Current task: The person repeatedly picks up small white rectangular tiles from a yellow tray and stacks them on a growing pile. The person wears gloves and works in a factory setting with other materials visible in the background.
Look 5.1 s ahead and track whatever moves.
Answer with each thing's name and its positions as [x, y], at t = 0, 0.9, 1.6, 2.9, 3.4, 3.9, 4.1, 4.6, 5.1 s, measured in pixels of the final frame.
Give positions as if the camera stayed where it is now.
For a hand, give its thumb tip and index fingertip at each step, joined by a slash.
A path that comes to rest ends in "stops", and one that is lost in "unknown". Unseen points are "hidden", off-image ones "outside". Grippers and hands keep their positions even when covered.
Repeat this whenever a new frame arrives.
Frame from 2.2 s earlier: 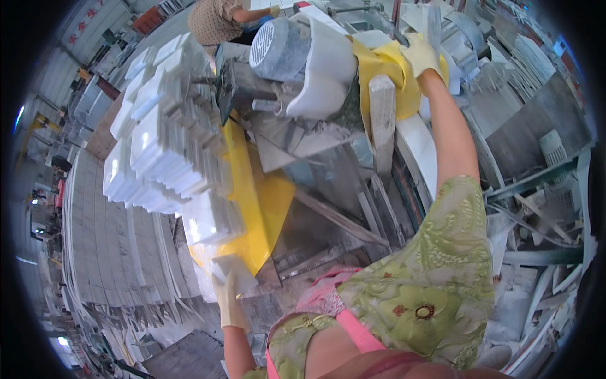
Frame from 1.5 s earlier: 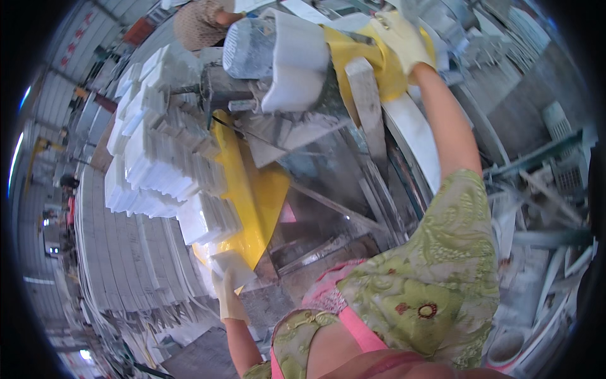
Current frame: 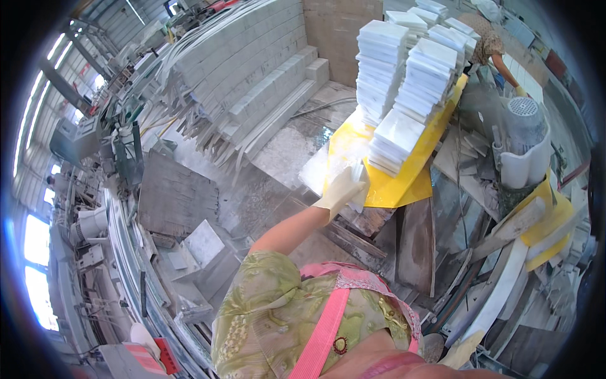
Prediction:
stack of white square tiles: [358, 186] [357, 181] [361, 174] [348, 176] [349, 169] [358, 172] [356, 172] [346, 179] [336, 177]
small bunch of white tiles: [481, 320] [491, 290] [369, 190] hidden hidden hidden hidden hidden hidden
small bunch of white tiles: hidden hidden [485, 311] [497, 302] [491, 282] [373, 187] [359, 187] hidden hidden
small bunch of white tiles: hidden hidden hidden hidden hidden hidden [504, 284] [504, 284] [504, 266]
left hand: [366, 184]/[354, 168] [363, 182]/[354, 175] [376, 182]/[364, 167] [356, 173]/[346, 152] [361, 176]/[348, 157] [370, 180]/[356, 163] [370, 178]/[362, 158] [355, 176]/[344, 152] [340, 170]/[330, 149]
right hand: [464, 337]/[481, 332] [490, 321]/[490, 317] [354, 196]/[364, 186] [484, 305]/[499, 293] [495, 272]/[494, 272] [361, 181]/[372, 178] [345, 189]/[371, 177] [492, 267]/[496, 264] [501, 250]/[516, 252]

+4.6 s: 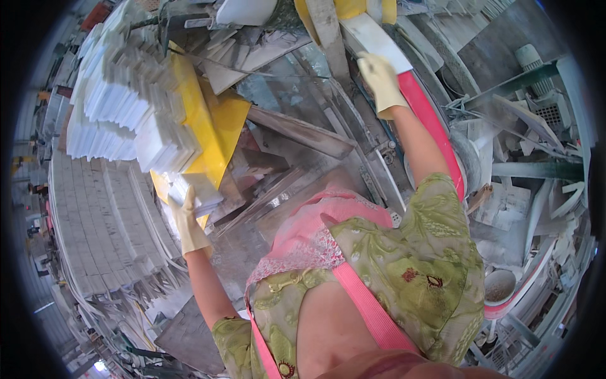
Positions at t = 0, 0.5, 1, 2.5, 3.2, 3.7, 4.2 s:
small bunch of white tiles: [388, 54] [372, 46] [385, 60] [394, 68] [217, 163] [205, 178] hidden
left hand: [191, 187]/[173, 184] [184, 198]/[169, 196] [185, 195]/[169, 192] [189, 187]/[174, 184] [198, 174]/[179, 183] [201, 183]/[184, 182] [209, 178]/[184, 197]
right hand: [357, 62]/[358, 56] [353, 42]/[366, 27] [366, 52]/[374, 39] [395, 79]/[391, 57] [216, 156]/[221, 153] [206, 203]/[208, 161] [235, 210]/[221, 179]

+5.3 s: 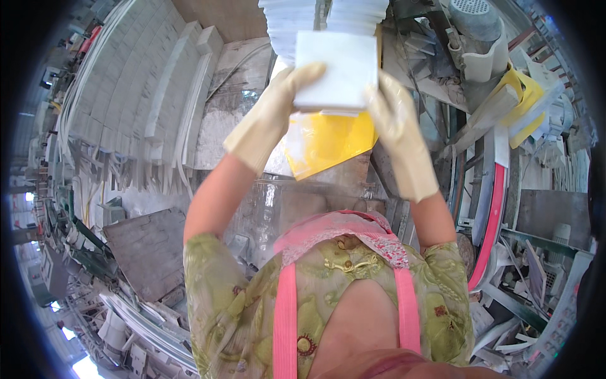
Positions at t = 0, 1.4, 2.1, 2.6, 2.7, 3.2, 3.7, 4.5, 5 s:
stack of white square tiles: [335, 71] [359, 44] stops
small bunch of white tiles: [501, 147] [501, 147] [501, 147] [501, 147] [501, 147] [494, 165] [490, 156] [494, 198] [494, 202]
left hand: [318, 70]/[320, 70] [343, 33]/[343, 51] [293, 103]/[302, 102] [344, 144]/[339, 140] [360, 151]/[357, 148] [387, 184]/[386, 179] [355, 198]/[353, 194] [398, 168]/[398, 164] [400, 172]/[401, 170]
right hand: [362, 90]/[363, 70] [384, 67]/[373, 36] [479, 187]/[472, 174] [492, 205]/[490, 199] [496, 210]/[496, 204] [494, 160]/[502, 155] [482, 129]/[495, 125] [493, 203]/[507, 186] [491, 211]/[498, 199]

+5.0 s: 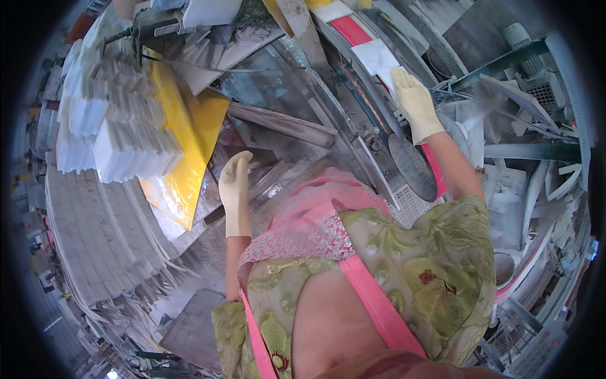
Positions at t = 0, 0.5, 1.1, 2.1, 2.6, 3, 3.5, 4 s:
small bunch of white tiles: [390, 76] [376, 63] [358, 42] [187, 204] [182, 207] [184, 206] [185, 196] [182, 202]
left hand: [242, 159]/[247, 153] [244, 169]/[249, 162] [241, 180]/[247, 174] [173, 195]/[182, 198] [189, 209]/[183, 199] [168, 207]/[178, 205] [188, 193]/[185, 204] [179, 197]/[178, 202]
right hand: [398, 87]/[394, 69] [380, 73]/[374, 49] [345, 51]/[360, 52] [197, 212]/[192, 189] [203, 220]/[191, 189] [204, 214]/[183, 189] [200, 208]/[183, 185] [326, 83]/[326, 66]

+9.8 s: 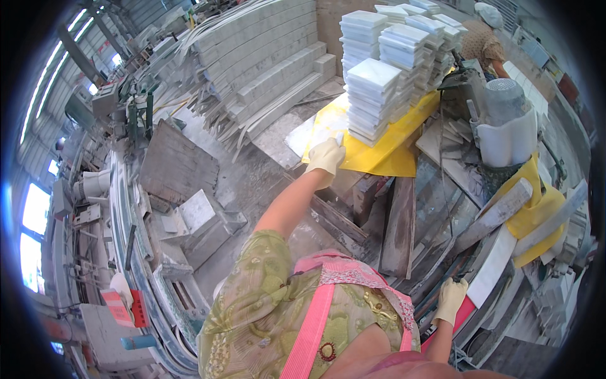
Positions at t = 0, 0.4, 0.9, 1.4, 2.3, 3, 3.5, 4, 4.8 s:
small bunch of white tiles: [334, 140] [334, 140] [335, 141] [334, 140] [327, 148] [326, 151] [327, 149] [336, 154] [330, 151]
small bunch of white tiles: [483, 284] [483, 284] [483, 284] [483, 284] [503, 307] [507, 292] [512, 276] [371, 166] [340, 156]
right hand: [449, 282]/[448, 285] [448, 281]/[448, 284] [448, 281]/[448, 285] [448, 281]/[448, 285] [452, 312]/[474, 302] [469, 289]/[487, 276] [484, 280]/[488, 277] [385, 180]/[379, 184] [334, 177]/[349, 159]

